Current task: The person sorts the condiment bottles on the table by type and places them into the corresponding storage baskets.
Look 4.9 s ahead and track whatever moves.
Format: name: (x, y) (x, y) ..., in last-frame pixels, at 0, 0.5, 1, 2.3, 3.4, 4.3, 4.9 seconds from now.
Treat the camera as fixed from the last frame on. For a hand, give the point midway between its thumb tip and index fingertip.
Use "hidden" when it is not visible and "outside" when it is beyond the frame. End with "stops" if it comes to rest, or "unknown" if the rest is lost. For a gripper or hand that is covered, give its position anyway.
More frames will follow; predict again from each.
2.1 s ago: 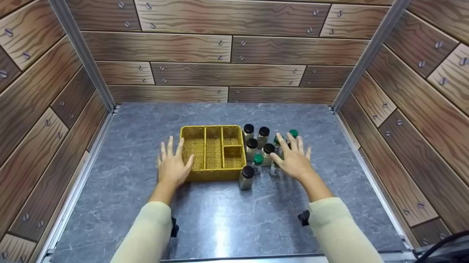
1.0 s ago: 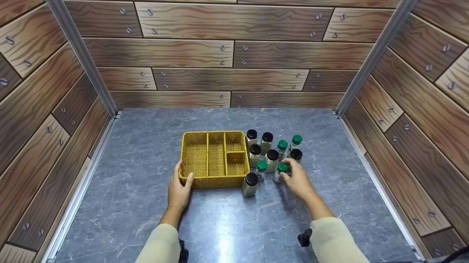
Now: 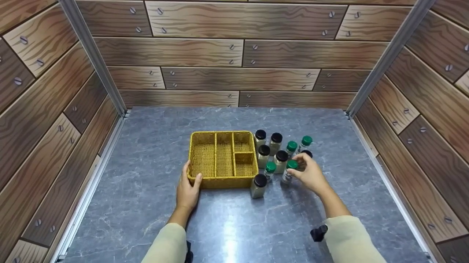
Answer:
small green-capped spice bottle: (289, 171) (287, 161) (277, 146) (246, 139) (242, 139) stops
right hand: (295, 167) (292, 158) (281, 144) (250, 138) (247, 137) (247, 133) (258, 142)

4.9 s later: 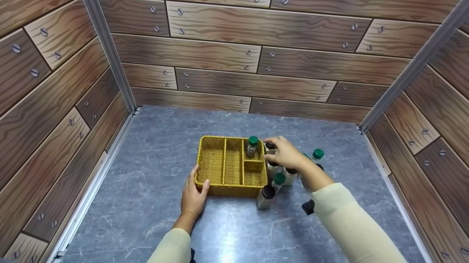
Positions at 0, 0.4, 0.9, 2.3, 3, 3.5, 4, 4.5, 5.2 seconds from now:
black-capped jar of pale spice: (289, 176) (289, 176) (289, 176) (291, 174) (295, 173) (298, 171) (300, 167) (299, 163) (288, 155)
right hand: (269, 151) (285, 161) (294, 167) (295, 171) (299, 170) (302, 167) (302, 163) (301, 159) (291, 153)

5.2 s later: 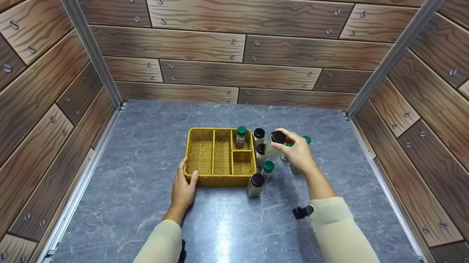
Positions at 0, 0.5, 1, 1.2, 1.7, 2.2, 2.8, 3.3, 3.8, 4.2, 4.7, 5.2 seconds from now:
black-capped jar of pale spice: (275, 143) (258, 142) (241, 143) (235, 143) (227, 143) (226, 142) (224, 140) stops
right hand: (279, 140) (262, 139) (245, 140) (239, 141) (230, 140) (230, 139) (228, 137) (227, 136) (227, 135) (226, 133) (229, 137) (246, 145)

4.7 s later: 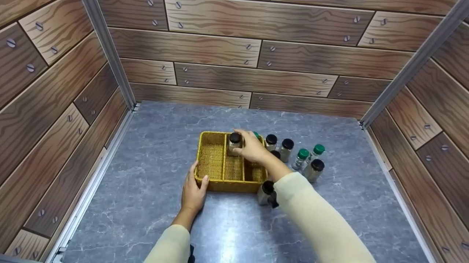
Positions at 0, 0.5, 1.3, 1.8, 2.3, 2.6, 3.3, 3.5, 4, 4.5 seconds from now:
small green-capped spice bottle: (278, 179) (278, 179) (278, 179) (278, 179) (279, 178) (279, 178) (281, 179) (284, 174) (285, 167) (276, 161)
right hand: (241, 143) (258, 151) (280, 164) (285, 172) (281, 175) (282, 175) (286, 175) (290, 169) (291, 162) (281, 158)

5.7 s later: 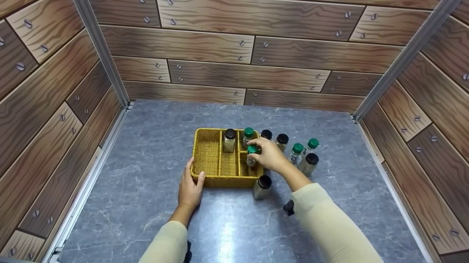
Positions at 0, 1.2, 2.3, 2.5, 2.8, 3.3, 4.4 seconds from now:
right hand: (254, 153) (254, 159) (260, 154) (264, 156) (272, 162) (271, 179) (267, 184)

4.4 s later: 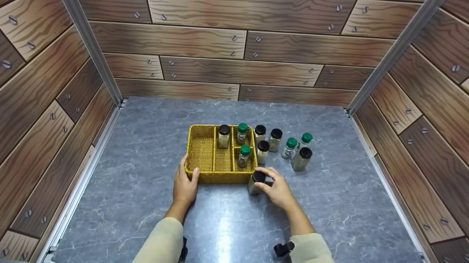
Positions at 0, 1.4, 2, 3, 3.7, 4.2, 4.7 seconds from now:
black-capped jar of brownish spice: (256, 183) (259, 184) (254, 174) (220, 149) (208, 142) (207, 138) (205, 137)
right hand: (261, 178) (263, 180) (258, 169) (226, 145) (212, 142) (209, 135) (208, 134)

